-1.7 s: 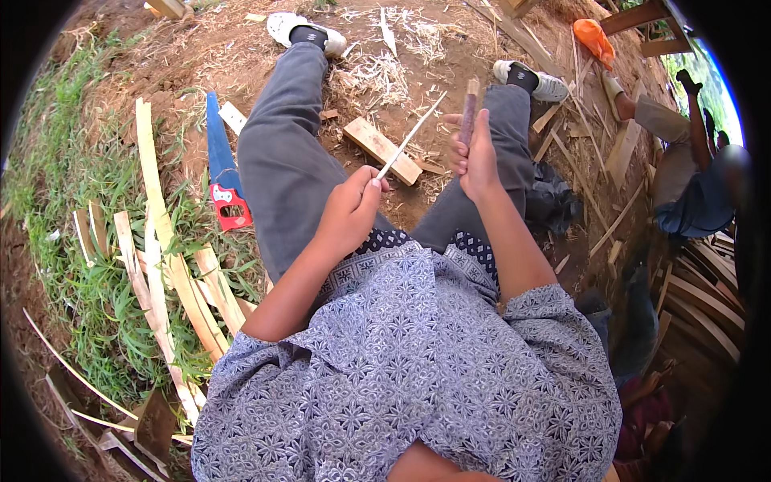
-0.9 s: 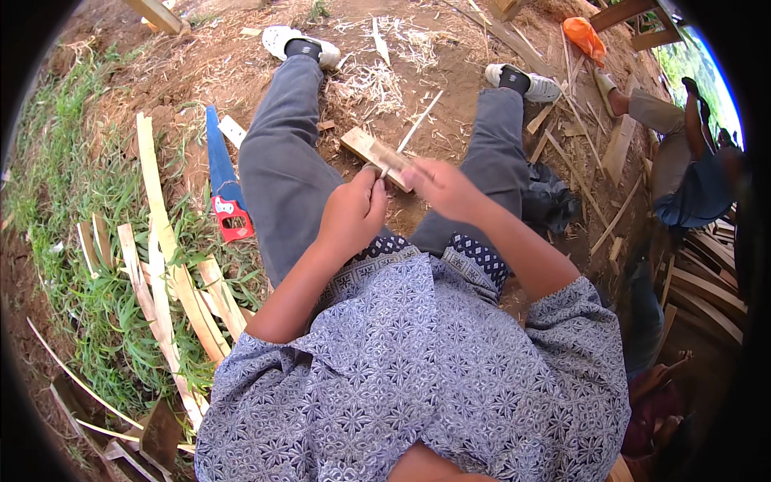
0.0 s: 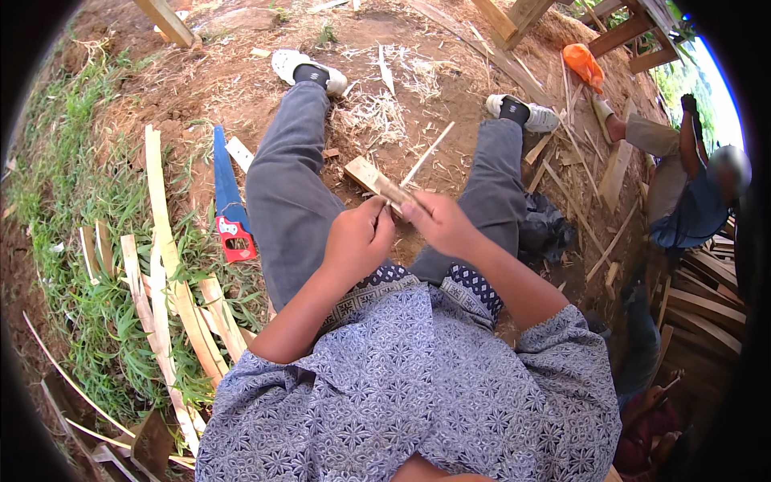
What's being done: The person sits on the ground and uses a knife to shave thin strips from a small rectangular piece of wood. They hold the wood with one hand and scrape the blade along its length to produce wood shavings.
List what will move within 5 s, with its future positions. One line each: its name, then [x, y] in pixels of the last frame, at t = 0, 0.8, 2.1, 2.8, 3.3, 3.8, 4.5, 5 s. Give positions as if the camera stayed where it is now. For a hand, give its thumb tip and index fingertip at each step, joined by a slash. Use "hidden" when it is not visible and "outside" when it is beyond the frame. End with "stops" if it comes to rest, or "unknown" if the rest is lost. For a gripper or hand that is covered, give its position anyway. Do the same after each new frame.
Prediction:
thin pale wooden stick: [418, 166] [413, 182] [388, 152] [401, 150] [405, 155] [397, 131] [405, 134] [405, 135]
short brown knife-like scraping tool: [399, 196] [396, 201] [361, 179] [393, 149] [429, 117] [404, 123] [412, 119] [426, 98]
left hand: [388, 208]/[386, 217] [377, 230]/[375, 237] [362, 192]/[362, 204] [379, 191]/[378, 199] [388, 192]/[386, 193] [374, 171]/[374, 173] [382, 171]/[383, 181] [380, 166]/[383, 179]
right hand: [410, 195]/[409, 209] [400, 203]/[397, 212] [378, 174]/[375, 190] [396, 157]/[398, 180] [429, 129]/[426, 151] [409, 136]/[409, 157] [408, 135]/[406, 151] [410, 129]/[414, 150]

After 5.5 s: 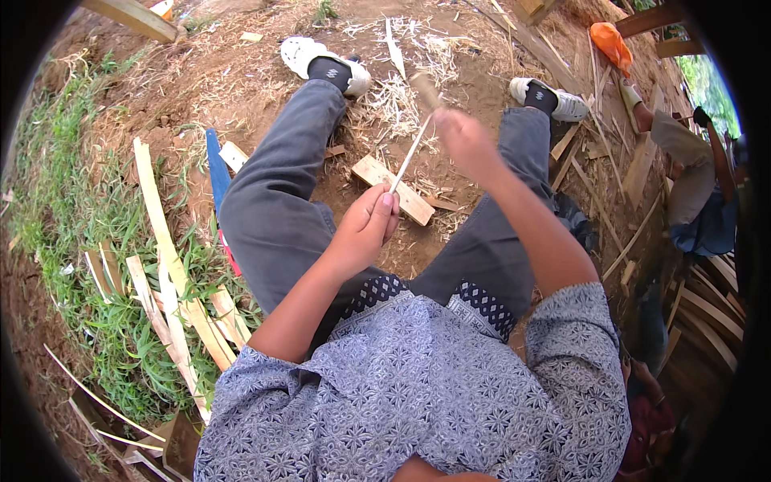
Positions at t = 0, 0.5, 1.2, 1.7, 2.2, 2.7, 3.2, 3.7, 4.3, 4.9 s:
thin pale wooden stick: [412, 151] [414, 159] [404, 154] [408, 154] [405, 156] [428, 163] [425, 157] [428, 149] [417, 149] [423, 152]
short brown knife-like scraping tool: [431, 100] [435, 96] [413, 136] [408, 144] [395, 172] [483, 105] [402, 171] [408, 162] [404, 155] [457, 92]
left hand: [389, 190]/[395, 211] [389, 200]/[390, 221] [392, 203]/[398, 223] [393, 200]/[392, 221] [390, 203]/[389, 224] [397, 219]/[389, 232] [397, 206]/[389, 216] [404, 201]/[395, 209] [392, 199]/[384, 206] [392, 196]/[394, 214]
right hand: [421, 133]/[426, 149] [434, 119]/[435, 145] [420, 140]/[428, 162] [413, 160]/[424, 181] [408, 172]/[418, 189] [480, 123]/[473, 149] [417, 175]/[424, 191] [420, 168]/[419, 176] [414, 171]/[415, 180] [440, 125]/[438, 144]

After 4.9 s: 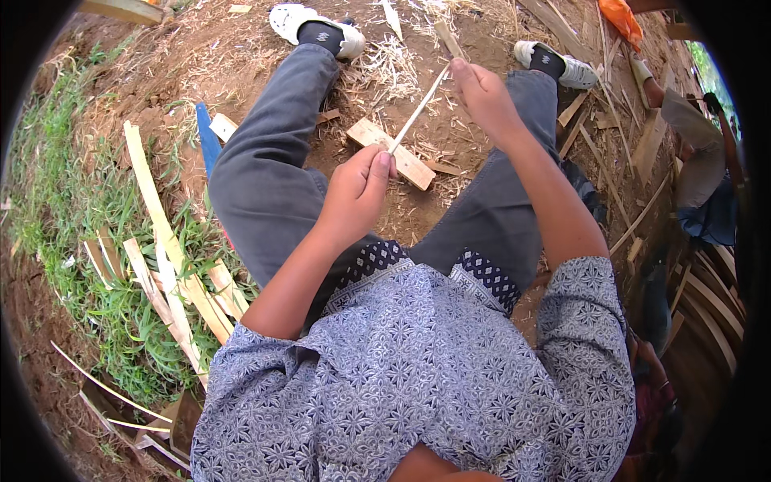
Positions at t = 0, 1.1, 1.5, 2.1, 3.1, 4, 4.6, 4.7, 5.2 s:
thin pale wooden stick: [418, 111] [398, 108] [405, 119] [395, 110] [399, 110] [409, 128] [410, 116] [406, 127] [402, 126]
short brown knife-like scraping tool: [454, 49] [399, 110] [435, 68] [395, 111] [400, 120] [436, 76] [409, 116] [416, 102] [410, 97]
left hand: [384, 158]/[388, 178] [382, 143]/[385, 163] [393, 148]/[392, 169] [382, 144]/[390, 165] [391, 149]/[392, 174] [402, 159]/[401, 182] [406, 161]/[405, 183] [402, 166]/[402, 186] [399, 167]/[396, 184]
right hand: [436, 83]/[436, 105] [408, 121]/[419, 144] [426, 88]/[434, 110] [403, 124]/[414, 139] [421, 108]/[431, 124] [432, 105]/[436, 118] [419, 123]/[426, 137] [422, 118]/[430, 134] [410, 129]/[420, 140]

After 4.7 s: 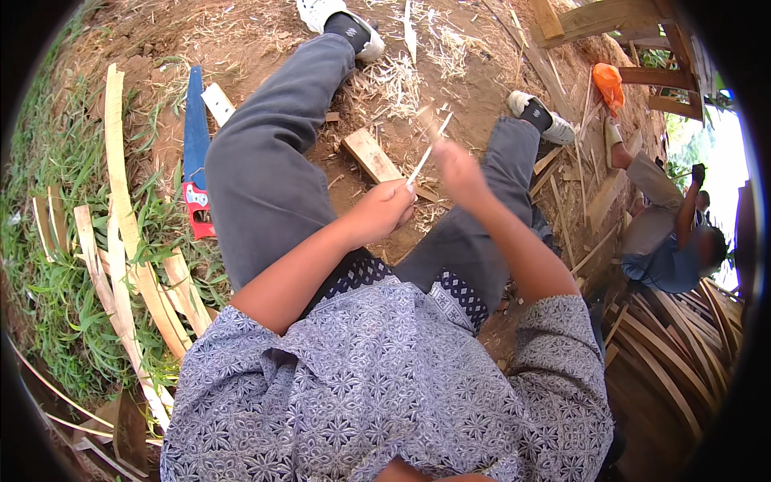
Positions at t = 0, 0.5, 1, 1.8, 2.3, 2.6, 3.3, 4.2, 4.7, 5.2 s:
thin pale wooden stick: [428, 152] [424, 150] [429, 147] [411, 175] [408, 193] [397, 181] hidden [398, 187] [392, 191] hidden
short brown knife-like scraping tool: [432, 129] [431, 123] [429, 132] [448, 131] [376, 160] [384, 154] [370, 155] [395, 173] [378, 166] [370, 163]
left hand: [414, 187]/[410, 207] [411, 188]/[405, 203] [411, 184]/[397, 204] [402, 187]/[407, 209] [392, 219]/[406, 206] [371, 191]/[380, 185] [375, 157]/[380, 158] [393, 199]/[393, 191] [381, 195]/[377, 196] [395, 189]/[389, 195]
right hand: [437, 146]/[436, 162] [426, 153]/[426, 166] [432, 146]/[429, 162] [439, 132]/[419, 144] [375, 165]/[364, 179] [389, 161]/[373, 174] [375, 173]/[370, 173] [400, 175]/[391, 184] [383, 172]/[378, 168] [376, 174]/[369, 160]

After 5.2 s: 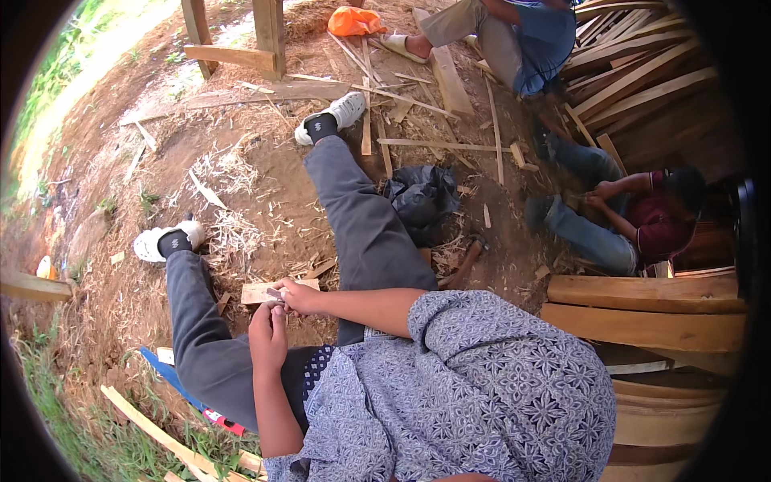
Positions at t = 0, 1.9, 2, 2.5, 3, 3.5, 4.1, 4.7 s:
thin pale wooden stick: hidden [259, 299] [252, 289] [260, 294] [259, 287] [265, 275] [271, 274] [262, 282]
short brown knife-like scraping tool: [276, 294] [276, 278] [275, 281] [286, 276] [284, 254] [289, 258] [275, 273] [256, 285]
rectangular wooden block: [275, 292] [277, 295] [275, 291] [277, 289] [285, 273] [284, 269] [281, 261] [281, 261]
left hand: [274, 307]/[281, 311] [237, 311]/[257, 327] [238, 309]/[257, 324] [242, 306]/[261, 322] [243, 298]/[262, 313] [253, 285]/[268, 300] [260, 279]/[273, 295] [248, 284]/[264, 301]
right hand: [285, 296]/[275, 292] [284, 282]/[282, 280] [285, 285]/[283, 283] [290, 277]/[289, 277] [286, 254]/[286, 252] [291, 260]/[290, 256] [283, 273]/[281, 272] [272, 283]/[268, 281]

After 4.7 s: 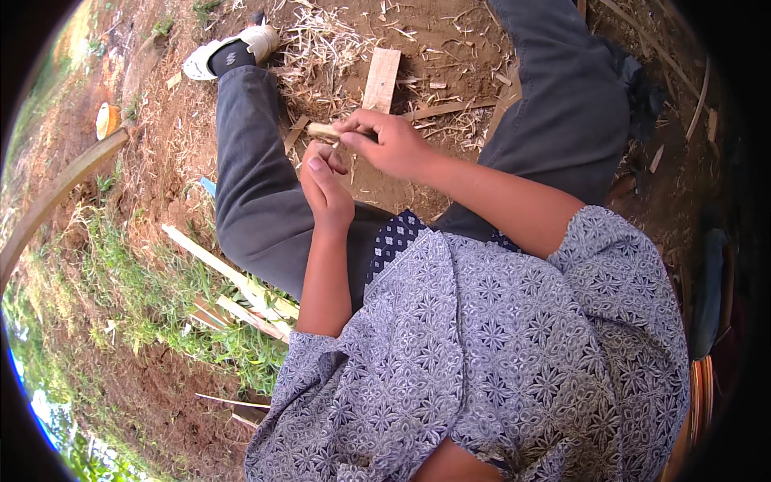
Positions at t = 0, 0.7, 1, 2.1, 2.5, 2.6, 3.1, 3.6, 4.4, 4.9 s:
short brown knife-like scraping tool: [331, 133] [335, 131] [335, 131] [332, 130] [371, 107] [327, 135] stops

